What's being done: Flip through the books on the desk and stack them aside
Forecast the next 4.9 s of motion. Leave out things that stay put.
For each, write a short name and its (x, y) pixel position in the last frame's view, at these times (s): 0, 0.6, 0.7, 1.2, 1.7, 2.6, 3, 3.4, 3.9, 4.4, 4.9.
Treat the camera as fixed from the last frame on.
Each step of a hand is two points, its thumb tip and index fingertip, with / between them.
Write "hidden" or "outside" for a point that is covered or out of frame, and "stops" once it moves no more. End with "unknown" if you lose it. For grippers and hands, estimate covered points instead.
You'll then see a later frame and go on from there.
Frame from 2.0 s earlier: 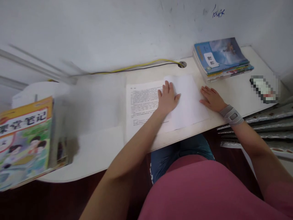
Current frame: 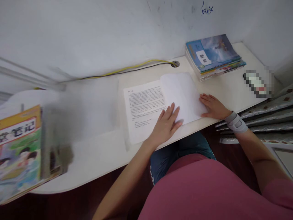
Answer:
green biology textbook: (164, 105) (164, 107) (164, 107) (164, 108) (163, 108) (163, 109) (172, 94) (184, 102) (181, 104) (181, 103) (180, 101)
clear plastic book cover: (165, 106) (165, 108) (165, 108) (166, 108) (165, 108) (161, 110) (158, 98) (161, 111) (163, 110) (163, 109) (164, 108)
left hand: (181, 123)/(178, 108) (181, 118)/(175, 105) (182, 118)/(175, 104) (141, 117)/(131, 107) (137, 117)/(126, 108) (112, 119)/(111, 121) (131, 88)/(134, 94) unknown
right hand: (200, 115)/(198, 98) (201, 123)/(201, 113) (202, 123)/(201, 113) (172, 120)/(174, 106) (175, 120)/(178, 106) (161, 127)/(159, 115) (173, 87)/(166, 59) (201, 98)/(198, 86) (204, 99)/(202, 93) (200, 103)/(198, 97) (200, 104)/(189, 96)

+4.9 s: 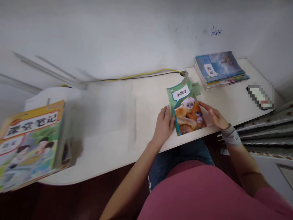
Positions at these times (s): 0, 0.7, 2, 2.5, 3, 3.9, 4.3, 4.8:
green biology textbook: (187, 107) (184, 108) (181, 111) (182, 111) (181, 112) (179, 112) stops
clear plastic book cover: (171, 112) (166, 115) stops
left hand: (173, 117)/(171, 109) (155, 120)/(151, 111) (151, 121)/(148, 110) (146, 122)/(147, 109) (151, 122)/(154, 115) (159, 123)/(156, 113) (168, 129)/(163, 117) (169, 132)/(166, 121)
right hand: (205, 111)/(196, 103) (168, 128)/(163, 117) (159, 98)/(160, 91) (157, 99)/(159, 94) (157, 95)/(157, 91) (169, 133)/(169, 113) (170, 129)/(168, 113) (174, 126)/(169, 114)

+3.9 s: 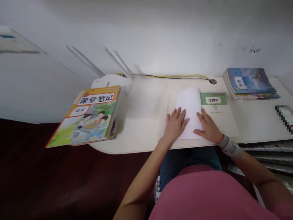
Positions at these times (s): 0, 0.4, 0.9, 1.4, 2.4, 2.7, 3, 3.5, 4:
left hand: (187, 120)/(184, 111) (192, 127)/(189, 116) (193, 131)/(191, 120) (194, 130)/(191, 118) (189, 129)/(186, 118) (196, 131)/(191, 118) (190, 132)/(188, 119) (188, 131)/(186, 119) (157, 124)/(157, 128)
right hand: (193, 132)/(196, 113) (195, 128)/(195, 113) (198, 127)/(196, 114) (199, 126)/(195, 114) (197, 127)/(195, 115) (193, 129)/(195, 114) (190, 134)/(193, 116) (188, 133)/(192, 117) (189, 145)/(194, 125)

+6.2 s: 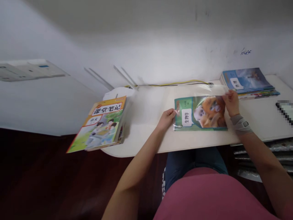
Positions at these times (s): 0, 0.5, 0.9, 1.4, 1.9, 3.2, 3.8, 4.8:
clear plastic book cover: (201, 108) (200, 112) (199, 113) (199, 115) (199, 114) (201, 113) (197, 115) (196, 114)
left hand: (178, 111)/(175, 116) (178, 111)/(176, 117) (177, 112)/(181, 112) (178, 110)/(182, 104) (183, 113)/(184, 113) (180, 97)/(179, 97) (174, 99)/(174, 98) (195, 106)/(193, 99)

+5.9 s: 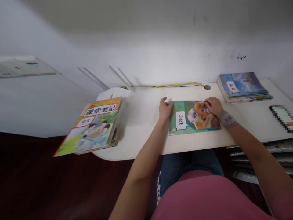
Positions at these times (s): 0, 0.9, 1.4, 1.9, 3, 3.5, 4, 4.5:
green biology textbook: (194, 117) (194, 115) (195, 117) (193, 117) (194, 118) (193, 118) (212, 84) (240, 81)
clear plastic book cover: (194, 116) (194, 114) (195, 117) (193, 117) (194, 118) (193, 118) (212, 84) (240, 81)
left hand: (172, 104)/(168, 98) (173, 101)/(171, 104) (179, 103)/(178, 99) (193, 107)/(191, 102) (177, 100)/(175, 103) (173, 117)/(170, 116) (189, 91)/(186, 91) (221, 81)/(221, 80)
right hand: (206, 103)/(205, 102) (209, 95)/(211, 99) (206, 100)/(210, 103) (196, 107)/(194, 104) (204, 108)/(202, 102) (203, 108)/(202, 102) (209, 107)/(206, 104) (207, 109)/(205, 106)

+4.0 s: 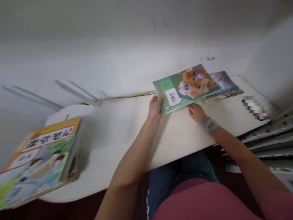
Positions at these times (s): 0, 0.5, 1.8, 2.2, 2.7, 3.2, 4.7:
green biology textbook: (185, 88) (214, 80) (209, 86) stops
clear plastic book cover: (185, 88) (214, 80) (209, 86) stops
clear plastic book cover: hidden hidden (106, 129) (108, 133) (140, 120) (159, 115) (173, 129)
left hand: (165, 97)/(161, 97) (197, 82)/(197, 81) (128, 130)/(121, 126) (112, 138)/(117, 135) (140, 120)/(148, 120) (112, 138)/(116, 128) (86, 156)/(68, 147)
right hand: (190, 110)/(186, 107) (189, 112)/(187, 109) (191, 110)/(188, 107) (192, 110)/(189, 106) (161, 136)/(163, 116) (201, 114)/(197, 103) (203, 133)/(200, 125)

